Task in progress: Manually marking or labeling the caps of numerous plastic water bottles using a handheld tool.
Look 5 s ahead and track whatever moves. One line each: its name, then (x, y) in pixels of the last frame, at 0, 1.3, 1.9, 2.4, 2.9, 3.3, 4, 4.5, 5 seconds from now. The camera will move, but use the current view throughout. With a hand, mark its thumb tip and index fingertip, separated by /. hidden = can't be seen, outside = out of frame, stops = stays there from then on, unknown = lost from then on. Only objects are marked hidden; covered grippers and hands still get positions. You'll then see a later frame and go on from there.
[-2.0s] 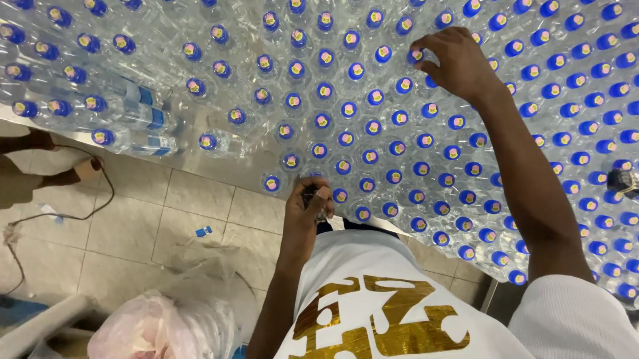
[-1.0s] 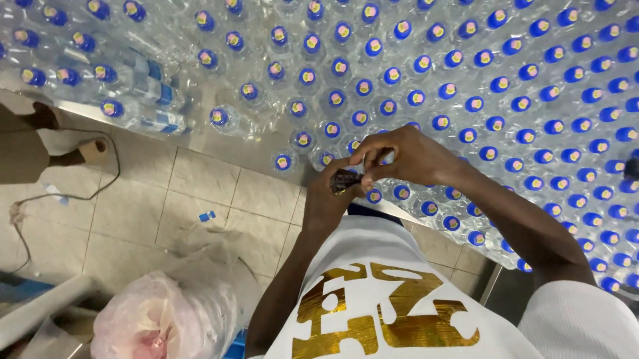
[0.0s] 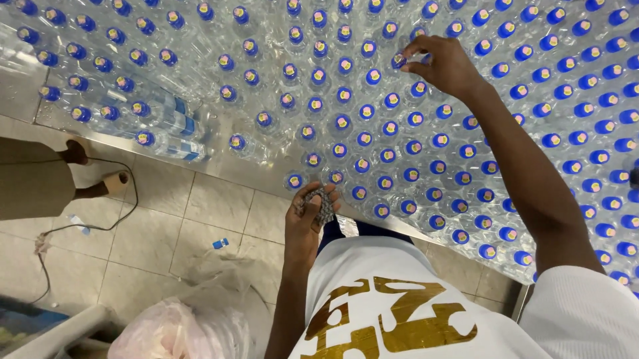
bundle of dark-printed clear plastic cap seals: (321, 205) (334, 200) (336, 198) (329, 194) (314, 199) (309, 201) (306, 200) (312, 197) (332, 195)
left hand: (317, 199)/(318, 185) (335, 188)/(335, 184) (352, 194)/(351, 194) (344, 190)/(338, 182) (332, 192)/(329, 187) (325, 193)/(323, 189) (322, 194)/(319, 189) (326, 191)/(323, 186) (349, 190)/(347, 185)
right hand: (402, 68)/(403, 56) (389, 98)/(379, 71) (365, 193)/(351, 173) (358, 170)/(340, 155) (360, 67)/(353, 58) (372, 74)/(369, 67) (378, 70)/(365, 63) (379, 84)/(367, 74) (355, 192)/(349, 170)

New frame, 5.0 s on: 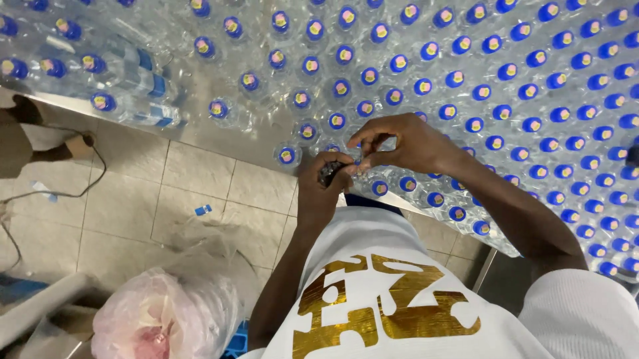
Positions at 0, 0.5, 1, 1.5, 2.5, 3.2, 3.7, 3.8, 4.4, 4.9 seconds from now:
bundle of dark-printed clear plastic cap seals: (332, 173) (312, 177) (312, 177) (314, 178) (344, 171) (342, 181) (336, 173) (335, 173) (306, 168) (311, 170)
left hand: (352, 166)/(349, 161) (333, 170)/(328, 166) (333, 172)/(328, 169) (334, 172)/(329, 169) (357, 170)/(346, 135) (365, 189)/(354, 178) (357, 169)/(351, 167) (357, 169)/(352, 167) (315, 166)/(315, 154) (320, 165)/(320, 155)
right hand: (359, 170)/(352, 145) (438, 29)/(431, 32) (433, 46)/(433, 41) (433, 51)/(435, 44) (363, 167)/(359, 148) (368, 196)/(350, 168) (361, 174)/(353, 142) (362, 171)/(352, 141) (393, 42)/(391, 35) (397, 69)/(403, 43)

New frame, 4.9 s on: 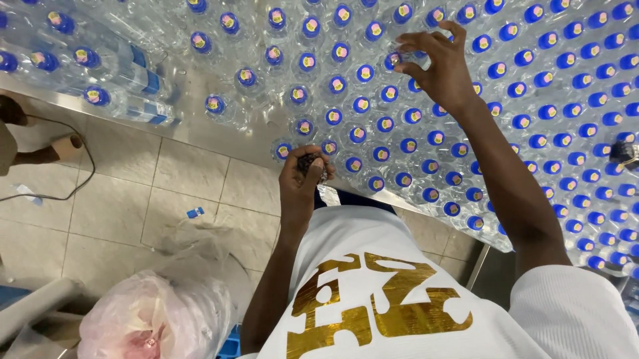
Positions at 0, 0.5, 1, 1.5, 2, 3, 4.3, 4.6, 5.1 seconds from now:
bundle of dark-printed clear plastic cap seals: (310, 166) (310, 166) (319, 163) (324, 165) (330, 164) (333, 170) (314, 168) (318, 169) (336, 175)
left hand: (319, 161)/(319, 151) (319, 162)/(319, 152) (324, 163)/(322, 142) (329, 165)/(328, 145) (337, 163)/(335, 146) (359, 173)/(349, 162) (329, 165)/(325, 157) (324, 166)/(329, 151) (356, 178)/(349, 162)
right hand: (393, 68)/(399, 43) (391, 69)/(393, 37) (395, 71)/(387, 57) (393, 72)/(388, 56) (396, 68)/(390, 55) (369, 168)/(362, 145) (370, 84)/(370, 71) (358, 123)/(358, 101) (356, 188)/(353, 168)

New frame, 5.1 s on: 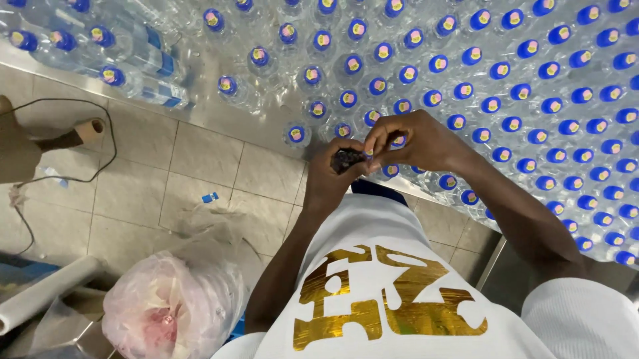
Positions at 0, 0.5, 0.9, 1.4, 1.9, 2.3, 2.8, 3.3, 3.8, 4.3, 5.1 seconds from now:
bundle of dark-printed clear plastic cap seals: (348, 159) (331, 158) (326, 160) (339, 163) (334, 168) (336, 162) (347, 173) (317, 161) (317, 166) (319, 166) (348, 177)
left hand: (369, 161)/(362, 145) (338, 149)/(341, 139) (331, 157)/(331, 139) (344, 160)/(342, 147) (342, 164)/(338, 153) (351, 162)/(344, 151) (369, 176)/(359, 165) (334, 157)/(327, 153) (332, 162)/(326, 157) (334, 162)/(327, 157) (366, 181)/(359, 175)
right hand: (368, 172)/(366, 151) (410, 70)/(411, 60) (382, 83)/(380, 72) (380, 95)/(383, 88) (384, 95)/(379, 81) (370, 137)/(367, 115) (371, 174)/(360, 151) (353, 99)/(343, 92) (352, 110)/(348, 100) (359, 108)/(340, 97) (368, 187)/(357, 161)

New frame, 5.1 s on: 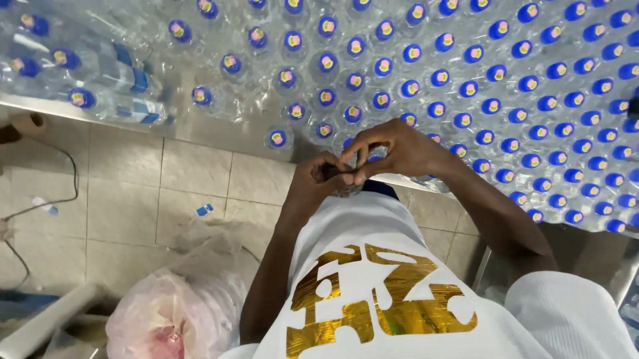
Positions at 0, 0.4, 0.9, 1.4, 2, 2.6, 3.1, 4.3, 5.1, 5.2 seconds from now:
bundle of dark-printed clear plastic cap seals: (334, 177) (338, 168) (323, 161) (333, 156) (346, 147) (346, 143) (338, 143) (351, 158) (312, 169) (313, 171)
left hand: (354, 178)/(346, 172) (357, 164)/(347, 160) (338, 154)/(331, 153) (347, 150)/(340, 149) (366, 145)/(353, 146) (368, 137)/(357, 137) (359, 138)/(350, 139) (371, 154)/(361, 151) (333, 162)/(326, 160) (334, 164)/(326, 162)
right hand: (355, 184)/(341, 159) (367, 150)/(355, 132) (383, 56)/(377, 44) (383, 78)/(388, 61) (371, 155)/(367, 128) (397, 110)/(386, 86) (416, 50)/(413, 37) (379, 159)/(374, 119) (416, 86)/(418, 74) (413, 88)/(417, 77)

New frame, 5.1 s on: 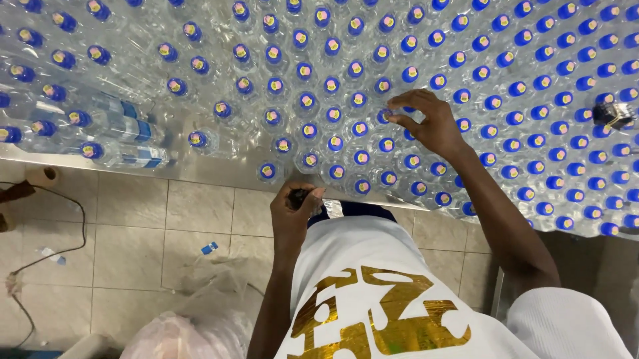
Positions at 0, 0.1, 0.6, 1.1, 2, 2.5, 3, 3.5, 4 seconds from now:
bundle of dark-printed clear plastic cap seals: (301, 198) (301, 200) (296, 225) (353, 250) (371, 260) (373, 235) (370, 237) (367, 230) (361, 217)
left hand: (319, 191)/(312, 190) (320, 192)/(313, 191) (311, 212)/(306, 213) (370, 238)/(359, 236) (387, 246)/(376, 246) (399, 250)/(391, 242) (398, 245)/(384, 233) (395, 231)/(379, 224) (386, 210)/(371, 213)
right hand: (389, 117)/(389, 107) (386, 119)/(388, 109) (389, 130)/(382, 111) (392, 127)/(379, 112) (396, 131)/(375, 109) (403, 232)/(388, 212) (400, 249)/(381, 221) (395, 224)/(387, 210) (390, 230)/(372, 201)

